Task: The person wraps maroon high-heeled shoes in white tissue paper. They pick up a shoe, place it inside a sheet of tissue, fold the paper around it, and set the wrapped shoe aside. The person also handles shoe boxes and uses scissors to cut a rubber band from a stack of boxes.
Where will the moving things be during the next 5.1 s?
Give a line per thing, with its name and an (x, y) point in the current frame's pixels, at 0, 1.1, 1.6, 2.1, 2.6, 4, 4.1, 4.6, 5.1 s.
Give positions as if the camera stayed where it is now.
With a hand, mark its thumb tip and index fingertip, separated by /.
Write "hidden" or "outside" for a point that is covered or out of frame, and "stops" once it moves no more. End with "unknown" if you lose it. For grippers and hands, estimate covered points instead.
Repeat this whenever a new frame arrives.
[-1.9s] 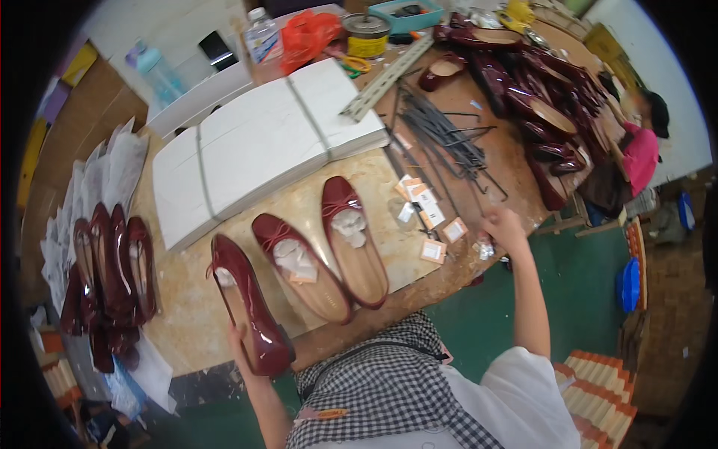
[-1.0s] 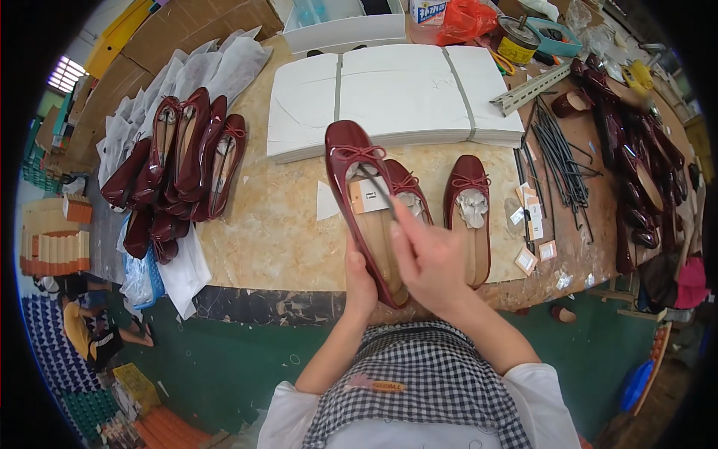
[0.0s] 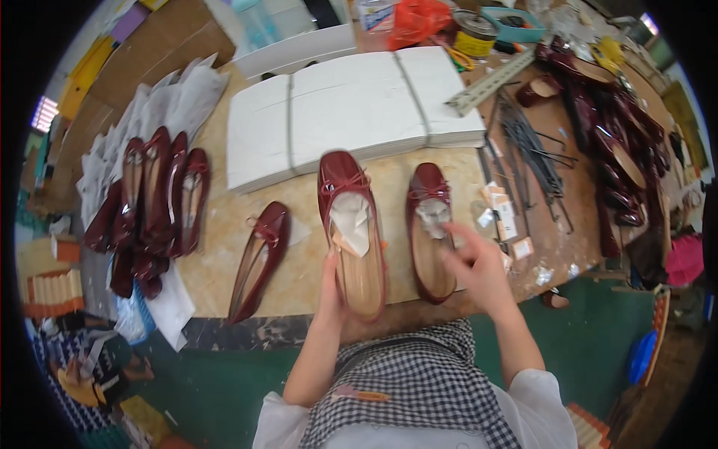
maroon patent shoe with bow: (351, 233) (301, 258) (301, 258) (301, 258) (301, 258) hidden hidden hidden hidden
maroon patent shoe with bow: (431, 230) (431, 230) (384, 230) (339, 217) (357, 235) hidden hidden hidden hidden
thin black shoe support stick: (440, 230) (298, 260) (298, 260) (298, 260) (298, 260) hidden hidden hidden hidden
thin black shoe support stick: hidden (529, 176) (520, 183) (362, 227) (364, 229) hidden hidden hidden hidden
white tissue shoe bag: (171, 309) (171, 309) (171, 309) (171, 309) (171, 309) (169, 316) (172, 309) (194, 300) (131, 354)
left hand: (326, 246)/(365, 236) (373, 256)/(357, 224) (363, 244)/(382, 236) (308, 244)/(335, 225) (348, 257)/(362, 238) (186, 287)/(181, 290) (186, 285)/(184, 289) (210, 304)/(210, 293) (141, 378)/(152, 380)
right hand: (447, 255)/(446, 233) (524, 199)/(532, 199) (516, 213)/(520, 206) (395, 267)/(389, 249) (380, 260)/(379, 241) (479, 254)/(471, 237) (470, 249)/(461, 231) (279, 296)/(280, 288) (150, 383)/(154, 376)

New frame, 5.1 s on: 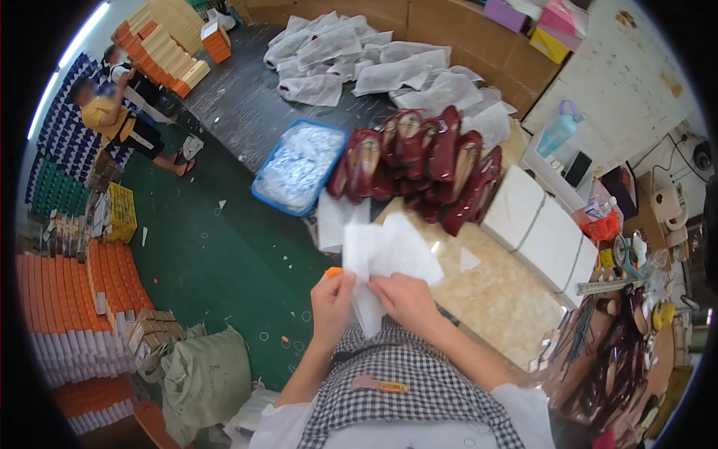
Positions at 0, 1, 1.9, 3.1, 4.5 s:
white tissue shoe bag: (384, 260) (294, 188) (329, 99) (378, 52) (408, 38)
white tissue shoe bag: (337, 219) (337, 219) (337, 219) (337, 219) (330, 171)
left hand: (352, 274)/(353, 281) (270, 179)/(284, 179) (313, 146)/(323, 134) (328, 172)/(332, 163) (307, 154)/(318, 157)
right hand: (372, 289)/(376, 286) (326, 219)/(337, 226) (345, 133)/(357, 131) (368, 118)/(376, 109) (331, 194)/(326, 208)

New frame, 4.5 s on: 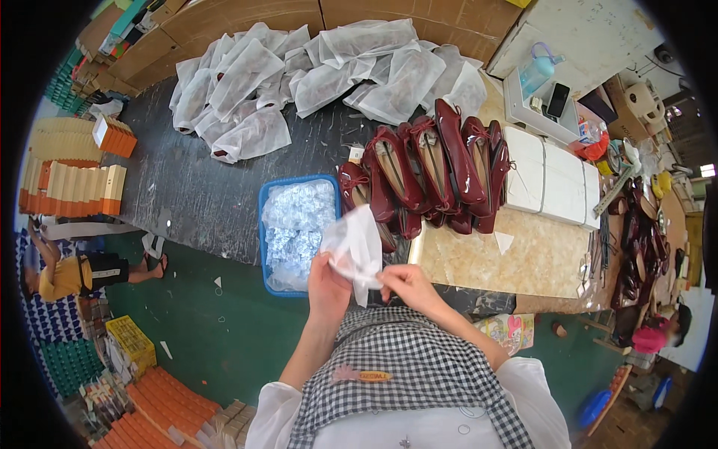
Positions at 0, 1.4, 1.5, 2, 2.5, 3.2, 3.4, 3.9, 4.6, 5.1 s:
white tissue shoe bag: (355, 249) (255, 180) (209, 157) hidden hidden hidden hidden hidden hidden hidden
bundle of white tissue bags: hidden hidden hidden hidden hidden outside outside outside (440, 436) (462, 390)
left hand: (324, 250)/(336, 245) (357, 340)/(317, 328) (350, 350)/(313, 341) (408, 426)/(408, 425) (443, 421)/(445, 417) outside outside outside (421, 446)/(444, 416) (458, 400)/(446, 370)
right hand: (377, 279)/(378, 291) (280, 171)/(270, 170) (252, 164)/(246, 163) outside/(323, 447) outside outside outside outside (438, 439)/(441, 438) (472, 390)/(475, 387)

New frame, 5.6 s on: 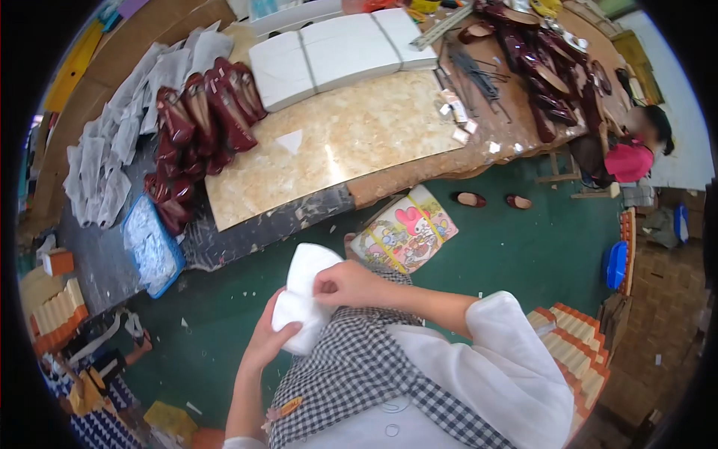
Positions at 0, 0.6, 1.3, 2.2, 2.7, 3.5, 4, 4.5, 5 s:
bundle of white tissue bags: (305, 297) (274, 270) (211, 262) (213, 252) (206, 241) (210, 270) (228, 227) (202, 229) (190, 223)
thin rubber band: (303, 295) (365, 211) (220, 263) (238, 253) (234, 225) hidden hidden hidden hidden
left hand: (301, 325)/(288, 290) (252, 296)/(262, 245) (214, 285)/(210, 248) (209, 281)/(212, 240) (197, 266)/(209, 239) (198, 292)/(210, 261) (205, 245)/(230, 237) (207, 246)/(194, 213) (191, 248)/(213, 223)
right hand: (320, 301)/(320, 297) (375, 184)/(374, 181) (225, 268)/(229, 263) (243, 245)/(244, 251) (235, 230)/(243, 225) (300, 192)/(303, 188) (248, 230)/(246, 212) (216, 227)/(230, 202) (192, 250)/(206, 197)

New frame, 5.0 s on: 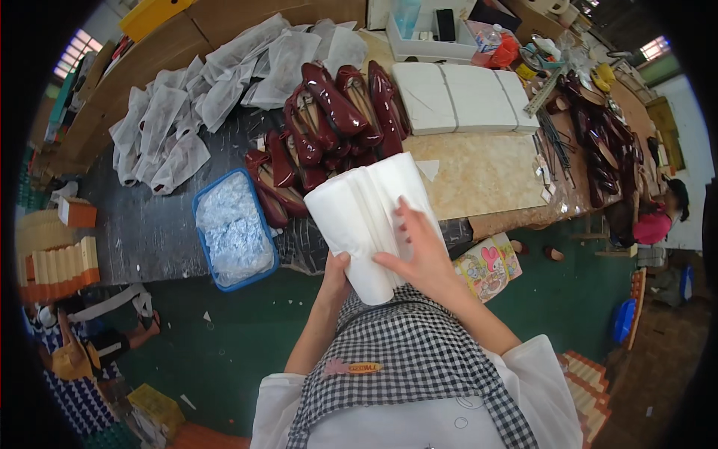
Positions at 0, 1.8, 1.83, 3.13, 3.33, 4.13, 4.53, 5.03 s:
bundle of white tissue bags: (372, 224) (321, 219) (324, 220) (356, 233) (368, 227) stops
maroon patent shoe with bow: (334, 99) (334, 99) (334, 99) (334, 99) (334, 99) (334, 97) (281, 193) (243, 57)
white tissue shoe bag: hidden hidden hidden (381, 216) (295, 222) (225, 202) (220, 183) (219, 29)
left hand: (346, 252)/(354, 229) (343, 224)/(360, 202) (350, 217)/(366, 194) (369, 217)/(369, 222) (263, 238)/(274, 243) (230, 195)/(230, 195) (250, 191)/(251, 196) (206, 181)/(214, 188)
right hand: (382, 255)/(406, 204) (359, 240)/(358, 218) (365, 236)/(364, 221) (439, 228)/(437, 214) (423, 216)/(418, 204) (345, 127)/(351, 108) (321, 221)/(310, 209) (222, 175)/(227, 170)

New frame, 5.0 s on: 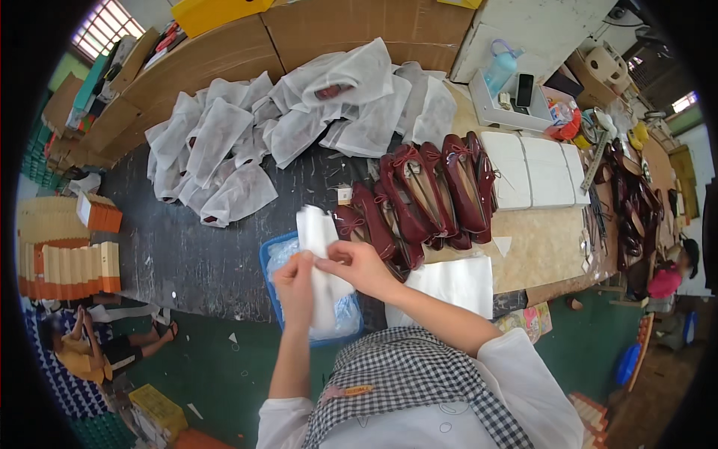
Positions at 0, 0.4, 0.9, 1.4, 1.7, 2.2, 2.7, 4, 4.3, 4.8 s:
maroon patent shoe with bow: (424, 191) (427, 196) (320, 155) (206, 123) (206, 123) (206, 123) (206, 123) (206, 123) hidden hidden
maroon patent shoe with bow: (403, 200) (403, 200) (403, 200) (397, 200) (393, 281) hidden hidden hidden hidden hidden
maroon patent shoe with bow: (462, 182) (462, 182) (462, 182) (462, 182) (462, 182) (462, 182) (448, 233) hidden hidden hidden
maroon patent shoe with bow: hidden hidden (431, 186) (431, 186) (431, 186) (431, 186) (431, 186) (371, 277) hidden hidden
maroon patent shoe with bow: (374, 219) (374, 219) (374, 219) (374, 219) (374, 219) (374, 219) (374, 219) (374, 219) (374, 219) (418, 241)
white tissue shoe bag: (323, 264) (354, 267) (235, 149) (212, 110) (212, 110) (212, 110) (212, 110) (212, 110) hidden hidden
white tissue shoe bag: hidden hidden (269, 279) (340, 277) (345, 258) (351, 78) stops
white tissue shoe bag: hidden hidden hidden hidden hidden (339, 255) (353, 246) (238, 135) stops
white tissue shoe bag: hidden hidden hidden hidden hidden hidden hidden (320, 263) (206, 145) (206, 145)
white tissue shoe bag: hidden hidden hidden hidden hidden hidden hidden hidden (287, 288) (336, 288)
left hand: (308, 255)/(316, 261) (338, 248)/(335, 244) (260, 292)/(270, 297) (323, 259)/(321, 257) (349, 252)/(346, 250) (328, 247)/(333, 252) (350, 231)/(346, 229) (345, 286)/(343, 282) (266, 295)/(274, 306) (332, 269)/(330, 267)
right hand: (331, 252)/(333, 243) (444, 232)/(447, 204) (282, 280)/(278, 257) (409, 235)/(413, 220) (444, 310)/(432, 299) (356, 256)/(361, 252) (475, 265)/(469, 246) (362, 274)/(353, 271) (306, 295)/(311, 294) (470, 275)/(458, 248)

